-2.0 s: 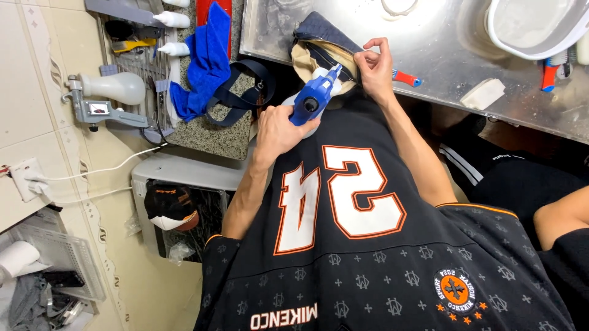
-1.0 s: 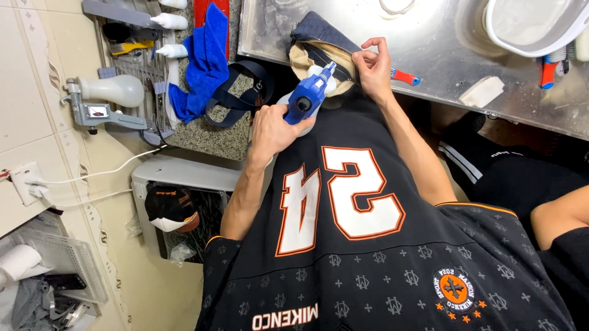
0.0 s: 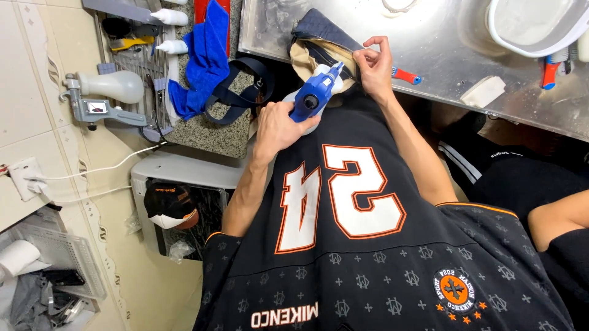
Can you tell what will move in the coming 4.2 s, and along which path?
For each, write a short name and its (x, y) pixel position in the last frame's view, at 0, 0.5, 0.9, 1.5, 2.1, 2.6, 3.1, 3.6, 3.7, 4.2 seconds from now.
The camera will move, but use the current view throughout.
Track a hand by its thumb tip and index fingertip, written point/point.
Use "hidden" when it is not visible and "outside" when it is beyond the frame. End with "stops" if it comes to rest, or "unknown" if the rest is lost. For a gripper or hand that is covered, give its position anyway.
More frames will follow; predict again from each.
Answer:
blue spray gun with white bottle: (314, 94) (298, 93) (299, 94) (298, 94) (295, 95) (292, 109) (294, 112) (308, 102) stops
left hand: (317, 118)/(301, 113) (305, 117)/(290, 111) (305, 118)/(290, 113) (305, 117)/(289, 112) (302, 119)/(288, 118) (302, 129)/(292, 137) (303, 133)/(293, 135) (313, 126)/(297, 123) stops
right hand: (355, 51)/(366, 44) (355, 51)/(367, 44) (355, 51)/(367, 44) (355, 51)/(367, 43) (355, 50)/(367, 42) (356, 49)/(362, 46) (357, 48)/(347, 45) stops

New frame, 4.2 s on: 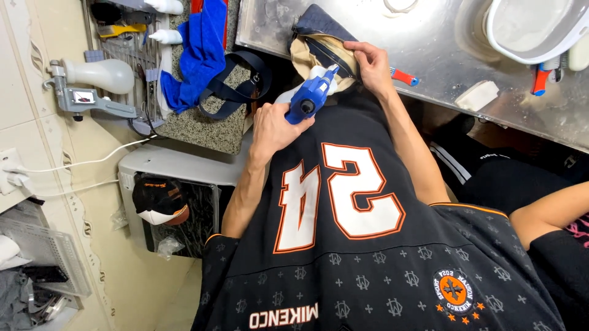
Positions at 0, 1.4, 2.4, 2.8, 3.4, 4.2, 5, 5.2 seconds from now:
blue spray gun with white bottle: (311, 96) (184, 152) (194, 144) stops
navy zip pouch with beige lining: (325, 47) (327, 34) (354, 43) (348, 43) (332, 45) (340, 74) (349, 79) (355, 82)
left hand: (313, 118)/(297, 114) (207, 141)/(204, 151) (320, 45)/(316, 37) (304, 58)/(308, 56) (297, 66)/(304, 61) (292, 71)/(293, 67) (340, 64)/(338, 58) (335, 49)/(331, 50)
right hand: (357, 50)/(346, 44) (367, 29)/(377, 20) (394, 57)/(398, 60) (400, 39)/(400, 34) (310, 98)/(350, 54) (387, 41)/(377, 40) (384, 70)/(385, 63) (391, 52)/(391, 54)

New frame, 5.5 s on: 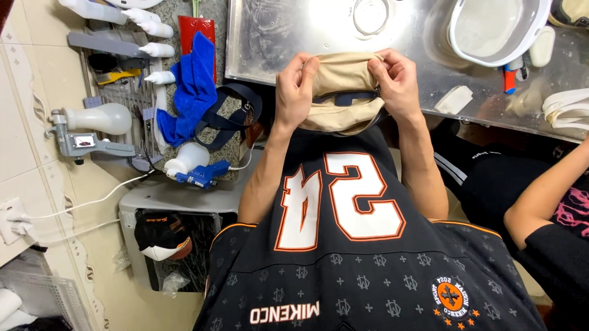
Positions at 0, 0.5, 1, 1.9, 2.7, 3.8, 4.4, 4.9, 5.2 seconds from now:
blue spray gun with white bottle: (198, 169) (198, 169) (198, 169) (191, 173) (279, 131) (311, 137) (312, 138) (310, 136) (313, 140)
navy zip pouch with beige lining: (343, 93) (341, 98) (345, 86) (358, 79) (370, 76) (375, 70) stops
left hand: (314, 60)/(318, 69) (313, 62)/(318, 68) (233, 123)/(233, 118) (201, 168)/(209, 168) (291, 153)/(288, 148) (316, 162)/(298, 161) (315, 164)/(299, 173) stops
right hand: (371, 60)/(367, 61) (371, 61)/(366, 64) (382, 60)/(374, 60) (398, 55)/(390, 56) (408, 53)/(403, 54) (417, 54)/(412, 57) (424, 53)/(420, 60) stops

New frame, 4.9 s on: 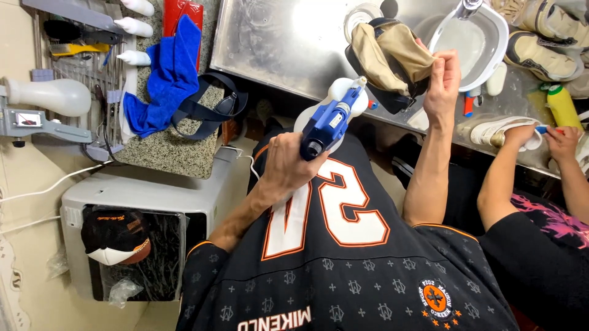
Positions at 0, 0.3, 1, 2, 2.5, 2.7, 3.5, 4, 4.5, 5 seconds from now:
blue spray gun with white bottle: (329, 121) (334, 125) (335, 130) (354, 146) (338, 135) (329, 131) (338, 142) (304, 130) (293, 129) (293, 127)
navy zip pouch with beige lining: (388, 63) (390, 64) (388, 62) (393, 60) (391, 65) (389, 65) (387, 60) (348, 66) (321, 57) (315, 63)
left hand: (325, 149)/(307, 155) (328, 152)/(311, 157) (327, 158)/(313, 162) (333, 174)/(326, 170) (330, 162)/(314, 163) (324, 158)/(306, 161) (329, 169)/(311, 169) (305, 157)/(290, 166) (296, 156)/(284, 164) (296, 156)/(283, 164)
right hand: (440, 57)/(432, 62) (442, 58)/(434, 62) (441, 57)/(434, 59) (439, 54)/(432, 58) (438, 56)/(432, 61) (441, 58)/(435, 62) (437, 49)/(430, 53) (398, 36)/(387, 39) (334, 49)/(349, 43) (340, 54)/(342, 53)

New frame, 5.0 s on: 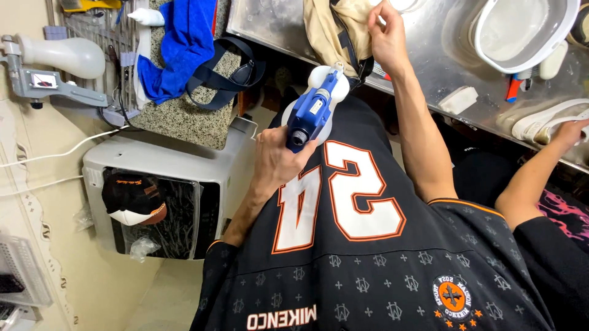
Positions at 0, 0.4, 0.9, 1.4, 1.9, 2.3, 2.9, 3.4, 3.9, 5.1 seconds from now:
blue spray gun with white bottle: (313, 109) (308, 110) (301, 109) (292, 108) (293, 105) (291, 106) (288, 108) (295, 105) (287, 103) (291, 100)
navy zip pouch with beige lining: (341, 35) (331, 36) (322, 51) (321, 55) (320, 53) (321, 53) (317, 56) (317, 57) (322, 50) (353, 47)
left hand: (314, 141)/(299, 149) (312, 138)/(299, 144) (308, 137)/(297, 141) (300, 134)/(287, 139) (300, 133)/(288, 136) (299, 134)/(287, 136) (292, 134)/(277, 135) (294, 130)/(279, 130) (289, 129)/(274, 133) (293, 131)/(281, 131)
right hand: (369, 24)/(372, 24) (349, 35)/(358, 21) (341, 43)/(349, 38) (332, 53)/(338, 41) (327, 65)/(334, 38) (329, 65)/(335, 37) (337, 63)/(327, 39) (338, 63)/(325, 38) (333, 56)/(330, 28) (351, 73)/(354, 55)

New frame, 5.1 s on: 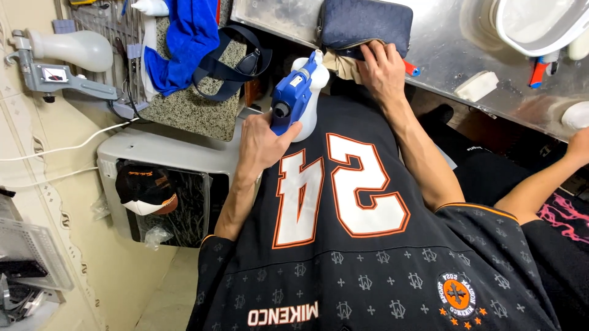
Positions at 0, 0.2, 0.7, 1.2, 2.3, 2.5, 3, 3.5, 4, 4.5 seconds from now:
blue spray gun with white bottle: (294, 94) (292, 96) (277, 96) (207, 137) (182, 120) stops
navy zip pouch with beige lining: (363, 35) (363, 34) (368, 15) (361, 3) (344, 30) (343, 30) (358, 41) (361, 42) (357, 44) (350, 49)
left hand: (299, 124)/(287, 125) (298, 125)/(286, 125) (287, 125)/(279, 127) (226, 138)/(223, 139) (221, 122)/(212, 133) (252, 103)/(244, 103) (349, 26)/(349, 7) (347, 7)/(351, 3) (349, 31)/(345, 12) (330, 57)/(323, 51)
right hand: (360, 63)/(363, 44) (365, 58)/(365, 46) (355, 82)/(356, 41) (381, 21)/(376, 12) (363, 44)/(364, 34) (357, 46)/(358, 31) (351, 70)/(358, 62) (348, 75)/(356, 58) (344, 77)/(356, 52) (360, 74)/(364, 59)

